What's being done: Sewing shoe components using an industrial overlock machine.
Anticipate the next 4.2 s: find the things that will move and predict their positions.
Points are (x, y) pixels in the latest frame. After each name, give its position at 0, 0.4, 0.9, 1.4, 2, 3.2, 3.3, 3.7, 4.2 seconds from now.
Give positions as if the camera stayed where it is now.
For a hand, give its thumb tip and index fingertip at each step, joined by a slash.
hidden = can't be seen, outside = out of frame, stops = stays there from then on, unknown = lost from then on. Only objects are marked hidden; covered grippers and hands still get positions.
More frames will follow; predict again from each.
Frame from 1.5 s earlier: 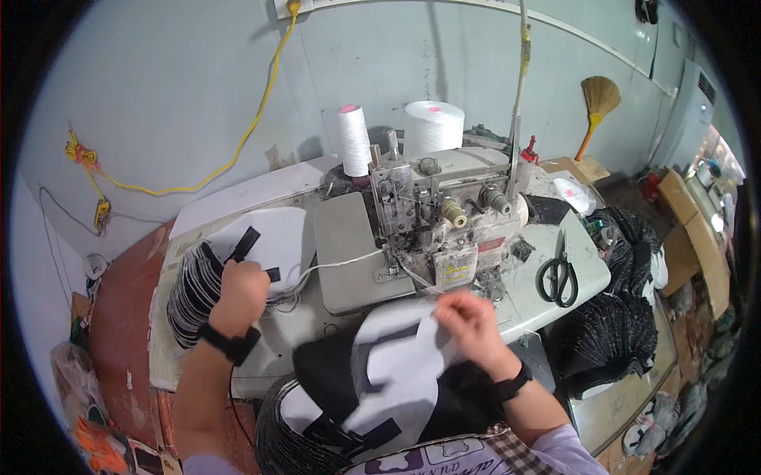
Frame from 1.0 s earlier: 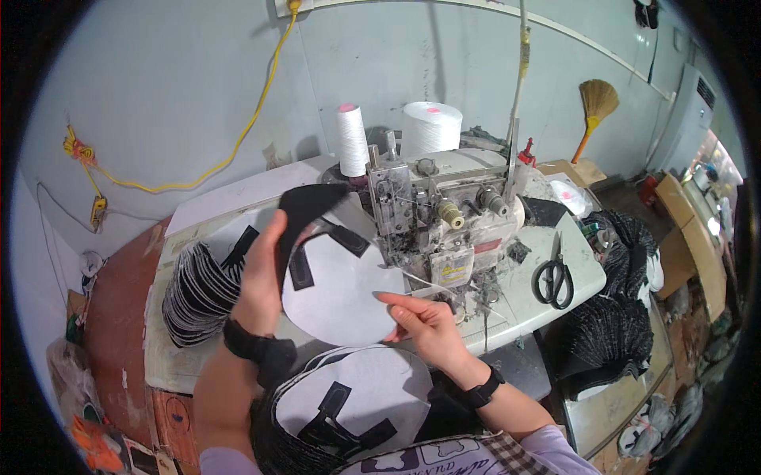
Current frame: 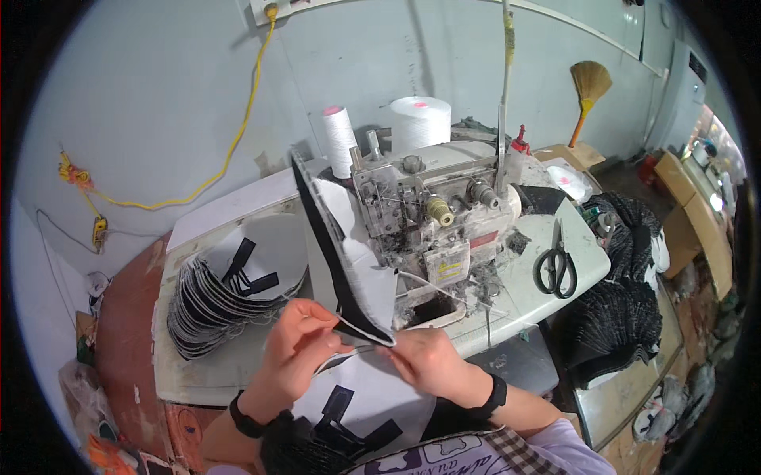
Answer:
black and white fabric shoe upper: (345, 261) (342, 298) (305, 270) (309, 239) (257, 258) (251, 264) stops
black and white fabric shoe upper: (360, 406) (360, 406) (360, 406) (360, 406) (380, 369) (336, 267) (331, 253) (365, 296) (316, 270)
left hand: (332, 339)/(333, 314) (296, 273)/(319, 274) (289, 323)/(291, 304) (309, 263)/(304, 280) (259, 303)/(261, 287) (340, 340)/(355, 327) (334, 344)/(346, 330) (301, 289)/(324, 289) (280, 280)/(281, 269)
right hand: (392, 351)/(380, 339) (407, 330)/(388, 305) (398, 312)/(381, 290) (343, 383)/(339, 367) (434, 298)/(434, 293) (405, 331)/(388, 316) (403, 338)/(385, 317) (405, 333)/(389, 303) (396, 316)/(380, 293)

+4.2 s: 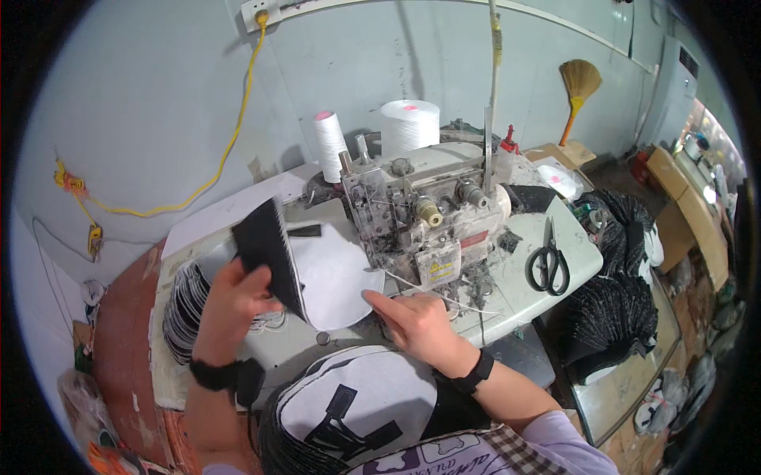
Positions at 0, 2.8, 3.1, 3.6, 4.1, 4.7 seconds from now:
black and white fabric shoe upper: (309, 271) (223, 258) stops
black and white fabric shoe upper: (357, 401) (346, 257) (366, 299) (310, 257) (303, 242) (285, 232)
left hand: (275, 282)/(276, 272) (335, 346)/(344, 333) (292, 300)/(319, 297) (269, 259)/(275, 258) (317, 272)/(316, 273) (291, 286)/(297, 263)
right hand: (391, 316)/(373, 294) (397, 350)/(373, 330) (403, 334)/(382, 305) (389, 317)/(372, 294) (348, 378)/(342, 369) (382, 364)/(378, 358)

